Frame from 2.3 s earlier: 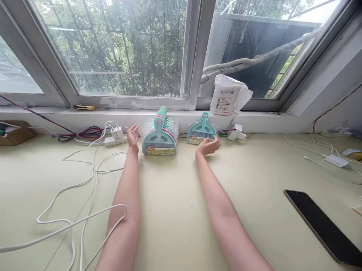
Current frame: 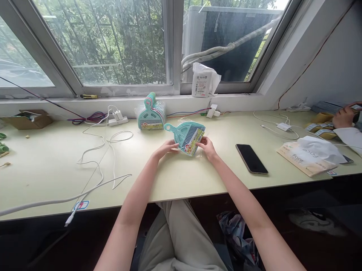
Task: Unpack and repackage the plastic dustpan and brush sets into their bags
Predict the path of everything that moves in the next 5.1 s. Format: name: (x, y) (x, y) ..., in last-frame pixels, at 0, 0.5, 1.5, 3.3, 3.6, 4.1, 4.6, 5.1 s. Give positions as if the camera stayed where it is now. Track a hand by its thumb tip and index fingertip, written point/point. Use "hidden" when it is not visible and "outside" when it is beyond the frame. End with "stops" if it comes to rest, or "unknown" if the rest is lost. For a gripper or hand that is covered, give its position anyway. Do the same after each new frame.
teal plastic dustpan: (187, 137) (187, 140) (192, 137) (183, 150) (177, 146) (177, 149) stops
teal hand brush with blue bristles: (186, 136) (186, 139) (191, 136) (192, 146) (209, 134) (203, 148) stops
colorful paper label strip: (194, 141) (194, 143) (199, 140) (218, 134) stops
clear plastic bag: (187, 138) (181, 136) (124, 141) (128, 141) stops
left hand: (180, 144)/(183, 143) (170, 134)/(173, 136) (138, 130)/(139, 126) (177, 137)/(179, 143) (167, 137)/(167, 143) (166, 140)/(168, 143) (165, 139)/(165, 141) (165, 141)/(164, 145)
right hand: (196, 142)/(200, 138) (196, 143)/(199, 137) (201, 140)/(204, 136) (190, 135)/(188, 140) (208, 128)/(205, 133) (204, 139)/(205, 142) (200, 142)/(204, 142) (203, 144)/(205, 143)

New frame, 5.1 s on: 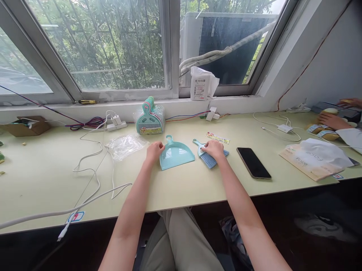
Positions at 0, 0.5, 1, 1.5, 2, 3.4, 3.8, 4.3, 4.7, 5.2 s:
teal plastic dustpan: (176, 154) (183, 151) (194, 151) (193, 153) (194, 152) (194, 151) (194, 151) (195, 152) (195, 152) (191, 151)
teal hand brush with blue bristles: (205, 154) (198, 153) (194, 150) (193, 152) (193, 151) (193, 150) (193, 151) (193, 152) (193, 151) (190, 150)
left hand: (164, 146)/(163, 150) (171, 150)/(170, 153) (183, 154)/(185, 153) (175, 151)/(180, 150) (175, 151)/(180, 151) (176, 151)/(177, 153) (175, 152)/(177, 154) (175, 150)/(178, 152) (175, 148)/(179, 145) (189, 150)/(182, 140)
right hand: (203, 148)/(205, 147) (195, 146)/(197, 146) (189, 149)/(189, 148) (187, 151)/(188, 150) (188, 150)/(187, 149) (188, 150)/(188, 149) (188, 151)/(189, 150) (189, 151)/(189, 150) (189, 150)/(189, 148) (189, 144)/(190, 144)

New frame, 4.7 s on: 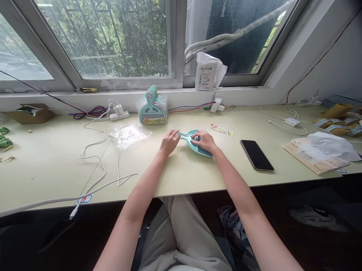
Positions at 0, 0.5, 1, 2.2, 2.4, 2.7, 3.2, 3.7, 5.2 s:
teal plastic dustpan: (198, 143) (194, 142) (182, 133) (176, 132) (177, 133) (179, 133) (183, 134) (183, 134) (182, 130)
teal hand brush with blue bristles: (196, 142) (193, 141) (182, 132) (176, 131) (177, 131) (178, 132) (183, 132) (183, 132) (181, 128)
colorful paper label strip: (222, 129) (222, 129) (219, 129) (209, 136) (207, 133) (197, 137) (187, 140) (187, 141) (186, 135)
left hand: (178, 138)/(182, 136) (192, 141)/(185, 131) (179, 135)/(174, 128) (172, 134)/(169, 128) (172, 134)/(169, 129) (174, 135)/(173, 131) (180, 136)/(177, 129) (182, 140)/(178, 130) (178, 135)/(176, 128)
right hand: (192, 140)/(192, 139) (192, 134)/(193, 134) (216, 131)/(222, 128) (218, 135)/(219, 132) (212, 131)/(213, 130) (203, 134)/(202, 133) (195, 137)/(196, 136) (195, 137)/(196, 136) (188, 136)/(189, 134)

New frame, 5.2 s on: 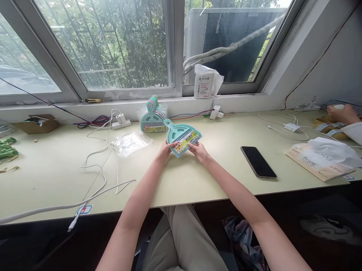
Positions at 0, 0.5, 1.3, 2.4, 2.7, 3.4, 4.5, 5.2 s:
clear plastic bag: (131, 144) (131, 144) (131, 144) (128, 145) (134, 148) (149, 127) (170, 133) (173, 127)
left hand: (178, 143)/(177, 136) (178, 143)/(175, 134) (179, 143)/(176, 135) (144, 143)/(143, 140) (145, 146)/(146, 146) (147, 142)/(151, 135) (169, 145)/(179, 136) (175, 136)/(175, 130)

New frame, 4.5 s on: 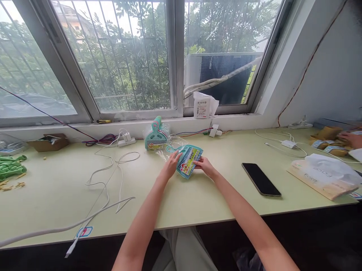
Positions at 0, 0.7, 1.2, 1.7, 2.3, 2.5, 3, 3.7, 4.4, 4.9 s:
teal plastic dustpan: (187, 159) (185, 153) (187, 153) (190, 150) (193, 148) (193, 148) (190, 149) (193, 148) (188, 152) (189, 150)
teal hand brush with blue bristles: (185, 157) (184, 151) (185, 150) (188, 147) (192, 145) (192, 145) (189, 147) (192, 146) (186, 150) (188, 148)
colorful paper label strip: (191, 162) (190, 157) (191, 157) (194, 156) (197, 155) (197, 154) (196, 155) (199, 153) (194, 156) (196, 155)
clear plastic bag: (174, 151) (177, 145) (177, 147) (182, 146) (187, 143) (186, 143) (185, 145) (187, 144) (182, 148) (184, 147)
left hand: (173, 162)/(182, 153) (178, 153)/(179, 147) (181, 156)/(184, 151) (189, 161)/(190, 157) (188, 159)/(175, 150) (186, 158)/(181, 147) (188, 161)/(192, 159) (188, 163)/(194, 160) (183, 163)/(189, 157) (184, 163)/(190, 158)
right hand: (192, 161)/(192, 159) (193, 159)/(192, 157) (193, 158)/(193, 156) (195, 156)/(196, 155) (198, 156)/(198, 154) (197, 155)/(198, 154) (195, 156)/(196, 155) (198, 155)/(199, 154) (194, 158)/(194, 156) (195, 157)/(195, 156)

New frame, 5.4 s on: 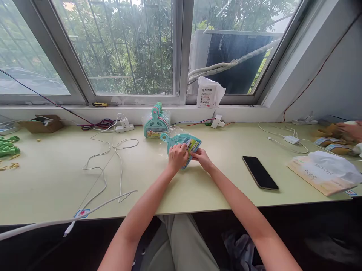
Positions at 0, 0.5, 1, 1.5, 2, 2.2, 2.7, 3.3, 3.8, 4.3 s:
teal plastic dustpan: (183, 148) (180, 152) (178, 152) (178, 151) (191, 138) (194, 138) (190, 140) (193, 137) (192, 139) (182, 141)
teal hand brush with blue bristles: (182, 145) (177, 149) (176, 149) (175, 149) (190, 135) (193, 135) (189, 138) (192, 135) (191, 137) (181, 139)
clear plastic bag: (178, 145) (176, 150) (175, 152) (176, 151) (190, 136) (193, 137) (189, 141) (193, 139) (192, 143) (184, 147)
left hand: (187, 151)/(187, 147) (187, 153)/(190, 145) (187, 153)/(190, 152) (185, 154)/(188, 143) (181, 142)/(164, 135) (189, 147)/(189, 144) (183, 144)/(184, 142) (191, 149)/(190, 145) (188, 149)/(186, 144) (177, 148)/(177, 144)
right hand: (190, 153)/(189, 149) (189, 155)/(187, 152) (188, 155)/(186, 152) (187, 157)/(185, 152) (197, 147)/(197, 144) (198, 146)/(199, 144) (195, 148)/(195, 146) (199, 147)/(199, 145) (197, 147)/(197, 145) (204, 147)/(202, 146)

